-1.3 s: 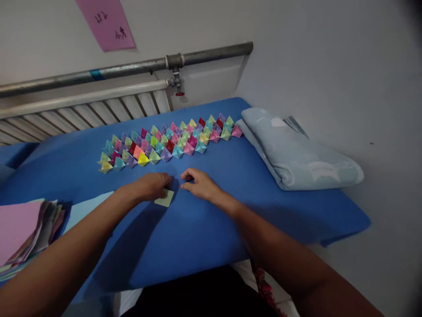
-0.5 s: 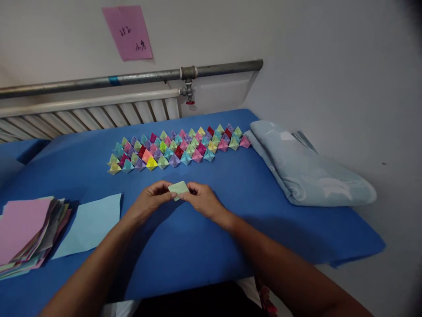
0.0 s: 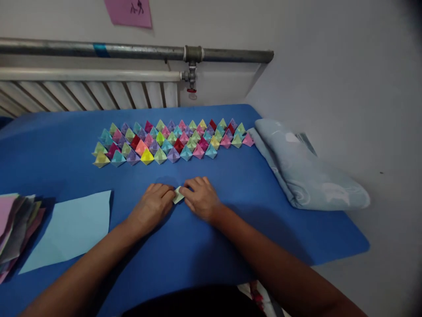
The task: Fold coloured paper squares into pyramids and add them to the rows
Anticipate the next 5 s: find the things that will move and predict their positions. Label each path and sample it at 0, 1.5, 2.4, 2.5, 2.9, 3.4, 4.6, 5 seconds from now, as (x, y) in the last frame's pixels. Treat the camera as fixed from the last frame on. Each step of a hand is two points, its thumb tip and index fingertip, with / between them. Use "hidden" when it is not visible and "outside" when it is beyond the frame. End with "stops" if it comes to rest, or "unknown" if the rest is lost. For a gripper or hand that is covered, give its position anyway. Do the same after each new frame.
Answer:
light green folded paper: (178, 195) (181, 192) (180, 192) (180, 192) (181, 192) (180, 193) (177, 184) (171, 183)
left hand: (173, 195)/(175, 197) (173, 193)/(173, 196) (175, 192)/(170, 196) (175, 192)/(170, 193) (172, 201)/(182, 194) (164, 204)/(173, 196) (174, 185)/(177, 187) (171, 181)/(172, 179)
right hand: (183, 196)/(180, 192) (188, 194)/(187, 196) (189, 193)/(190, 196) (189, 193)/(191, 195) (188, 193)/(190, 195) (191, 193)/(192, 196) (185, 174)/(189, 177) (175, 181)/(173, 179)

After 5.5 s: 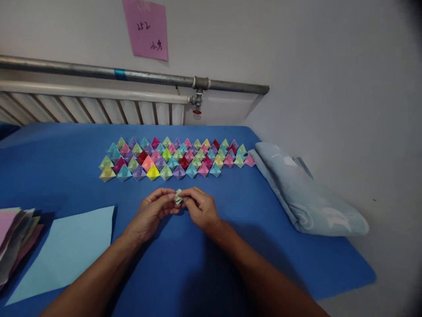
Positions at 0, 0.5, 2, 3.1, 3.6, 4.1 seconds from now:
light green folded paper: (178, 197) (179, 201) (183, 212) (176, 208) (172, 206) (179, 211)
left hand: (178, 197)/(175, 193) (183, 207)/(178, 193) (183, 211)/(173, 218) (180, 201)/(174, 207) (176, 202)/(170, 203) (174, 210)/(179, 213)
right hand: (184, 197)/(177, 199) (178, 197)/(181, 199) (176, 201)/(179, 207) (178, 208)/(182, 210) (180, 207)/(173, 208) (186, 213)/(182, 214)

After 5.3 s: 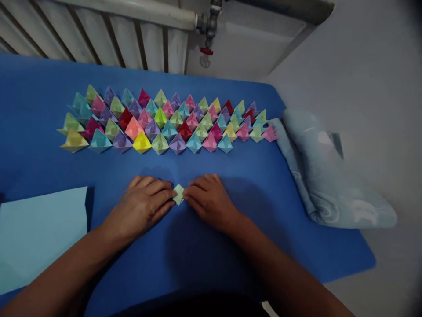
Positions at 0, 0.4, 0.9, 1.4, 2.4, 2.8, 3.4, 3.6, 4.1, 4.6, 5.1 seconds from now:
left hand: (174, 199)/(177, 194) (176, 199)/(176, 194) (175, 196)/(175, 195) (177, 193)/(175, 194) (175, 187)/(170, 194) (175, 187)/(170, 194) (172, 187)/(172, 188) (171, 201)/(180, 194) (165, 204)/(175, 191) (162, 204)/(171, 190) (167, 201)/(170, 196)
right hand: (184, 194)/(184, 196) (185, 192)/(186, 196) (183, 195)/(181, 196) (183, 192)/(184, 195) (186, 189)/(189, 194) (185, 186)/(190, 193) (184, 187)/(189, 190) (184, 186)/(189, 190) (181, 186)/(186, 188) (180, 187)/(187, 188) (184, 187)/(186, 185)

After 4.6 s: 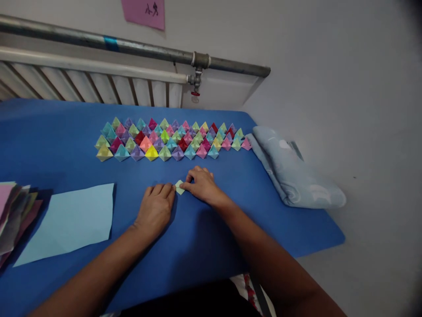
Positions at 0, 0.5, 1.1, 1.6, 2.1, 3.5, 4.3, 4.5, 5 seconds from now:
light green folded paper: (179, 188) (181, 186) (178, 190) (174, 201) (179, 203) (187, 172) (184, 181) stops
left hand: (169, 195)/(176, 187) (173, 193)/(174, 192) (175, 185)/(178, 186) (172, 198)/(175, 193) (178, 201)/(172, 200) (188, 172)/(182, 186) (185, 177)/(181, 180) stops
right hand: (182, 184)/(187, 185) (185, 184)/(187, 182) (191, 177)/(191, 175) (192, 178)/(193, 178) (193, 177)/(194, 179) (187, 175)/(190, 181) (184, 182)/(187, 185) (184, 179)/(188, 184) (183, 180)/(185, 181)

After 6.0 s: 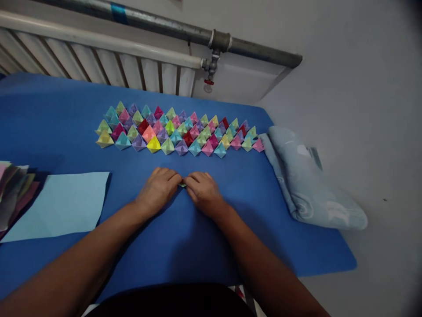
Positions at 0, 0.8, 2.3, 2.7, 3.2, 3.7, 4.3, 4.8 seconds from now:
left hand: (178, 182)/(180, 185) (180, 187)/(180, 186) (179, 179)/(178, 181) (178, 191)/(184, 183) (173, 193)/(183, 185) stops
right hand: (186, 185)/(181, 184) (187, 185)/(185, 187) (188, 180)/(190, 184) (186, 180)/(189, 183) (189, 181)/(186, 183) (181, 180)/(180, 178) (180, 182)/(181, 179) (185, 184)/(184, 178)

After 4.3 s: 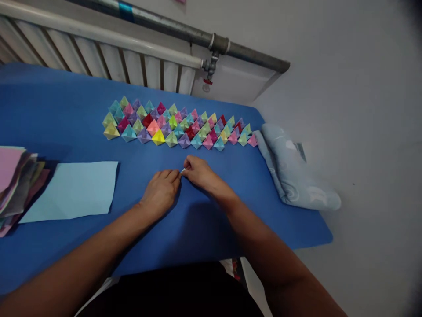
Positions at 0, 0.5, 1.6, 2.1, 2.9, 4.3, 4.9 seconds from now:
left hand: (177, 183)/(182, 178) (176, 183)/(182, 178) (184, 171)/(183, 170) (187, 172)/(188, 173) (185, 170)/(182, 168) (184, 171)/(186, 169) (186, 181)/(188, 177)
right hand: (184, 173)/(185, 170) (188, 175)/(189, 169) (196, 169)/(195, 168) (190, 175)/(186, 175) (191, 171)/(189, 174) (188, 173)/(187, 178) (190, 169)/(189, 174)

